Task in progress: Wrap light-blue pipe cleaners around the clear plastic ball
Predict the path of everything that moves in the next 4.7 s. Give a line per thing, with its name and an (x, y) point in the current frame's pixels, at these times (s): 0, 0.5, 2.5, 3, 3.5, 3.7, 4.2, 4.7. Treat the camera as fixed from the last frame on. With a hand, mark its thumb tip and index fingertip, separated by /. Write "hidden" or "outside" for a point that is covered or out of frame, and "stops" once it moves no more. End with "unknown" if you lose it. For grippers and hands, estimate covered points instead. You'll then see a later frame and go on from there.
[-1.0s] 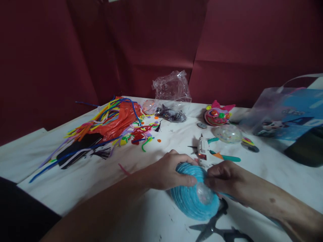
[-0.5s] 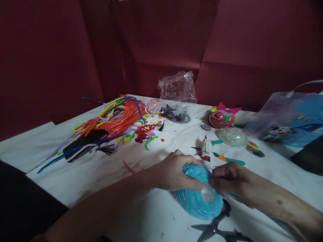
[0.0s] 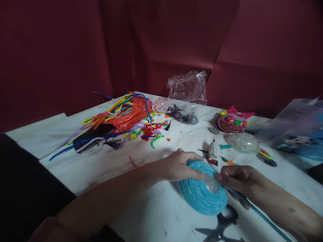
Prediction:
clear plastic ball wrapped in light-blue pipe cleaners: (203, 189) (202, 193) (200, 195) (200, 195) (199, 194) (201, 198) (201, 197) (201, 193)
light-blue pipe cleaner: (251, 207) (216, 177) (215, 177) (239, 173) (235, 161) (221, 155) (223, 154) (225, 151)
left hand: (207, 179)/(206, 164) (212, 188)/(204, 170) (208, 190)/(200, 172) (206, 188)/(196, 174) (203, 185)/(196, 171) (207, 192)/(198, 173) (208, 190)/(202, 172) (206, 184)/(204, 169)
right hand: (212, 174)/(226, 189) (209, 176)/(226, 192) (210, 173)/(224, 190) (211, 164)/(214, 171) unknown

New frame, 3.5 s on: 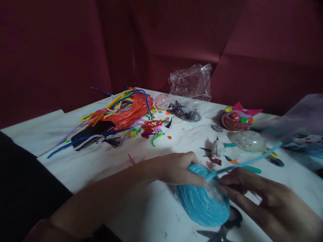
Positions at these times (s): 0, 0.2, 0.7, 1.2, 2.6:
clear plastic ball wrapped in light-blue pipe cleaners: (203, 198) (205, 203) (205, 201) (206, 197) (216, 202)
light-blue pipe cleaner: (244, 163) (228, 157) (231, 155) (234, 152) (232, 155)
left hand: (208, 189)/(199, 172) (212, 197)/(202, 175) (213, 195)/(206, 174) (212, 188)/(209, 171) (227, 206)/(221, 180)

